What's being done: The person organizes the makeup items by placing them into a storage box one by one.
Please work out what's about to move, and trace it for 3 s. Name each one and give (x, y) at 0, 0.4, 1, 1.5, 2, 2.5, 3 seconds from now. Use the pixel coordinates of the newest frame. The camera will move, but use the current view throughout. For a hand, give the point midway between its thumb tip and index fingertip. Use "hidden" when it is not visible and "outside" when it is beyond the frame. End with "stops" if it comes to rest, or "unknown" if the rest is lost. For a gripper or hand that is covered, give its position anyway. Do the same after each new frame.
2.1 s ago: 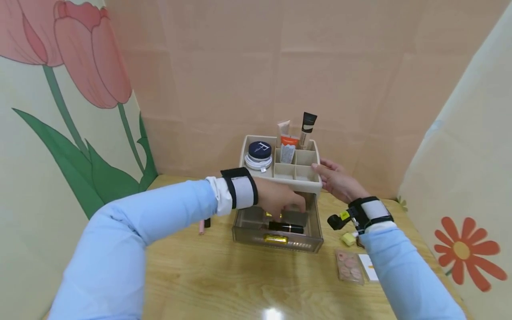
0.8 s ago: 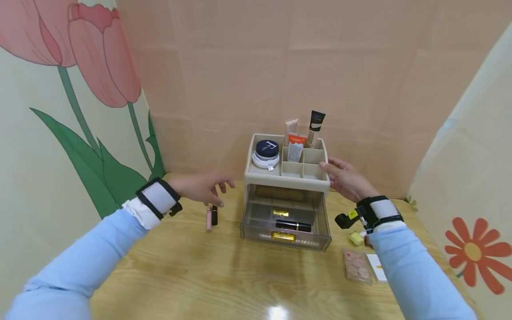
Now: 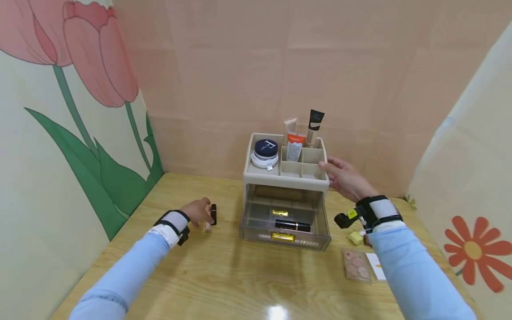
pink lip gloss tube: (207, 221) (207, 221) (207, 215) (208, 210) (193, 200) (203, 183) hidden
left hand: (225, 212) (223, 218) (220, 218) (217, 213) (205, 200) (218, 181) unknown

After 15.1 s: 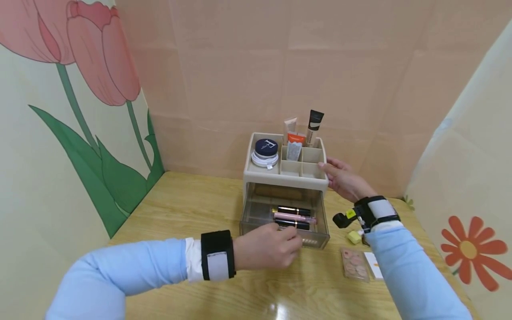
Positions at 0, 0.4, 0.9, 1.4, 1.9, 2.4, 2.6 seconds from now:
translucent drawer with gold handle: (285, 224) (284, 217) (283, 202) (284, 195) stops
left hand: (304, 243) (303, 231) (305, 212) (305, 200) (304, 200) (296, 195) unknown

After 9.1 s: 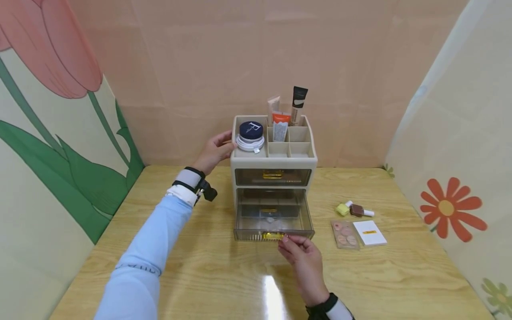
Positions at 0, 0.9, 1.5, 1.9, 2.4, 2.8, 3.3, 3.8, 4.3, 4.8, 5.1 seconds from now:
dark red nail polish bottle: (358, 211) (358, 211) (356, 209) (356, 209) (356, 208) (357, 207) (360, 202) (342, 193) (304, 193) (263, 201) (252, 203)
right hand: (299, 238) (347, 225) (369, 211) (368, 210) (366, 211) (368, 210) (368, 204) (348, 197) (312, 200) (275, 208) (268, 210)

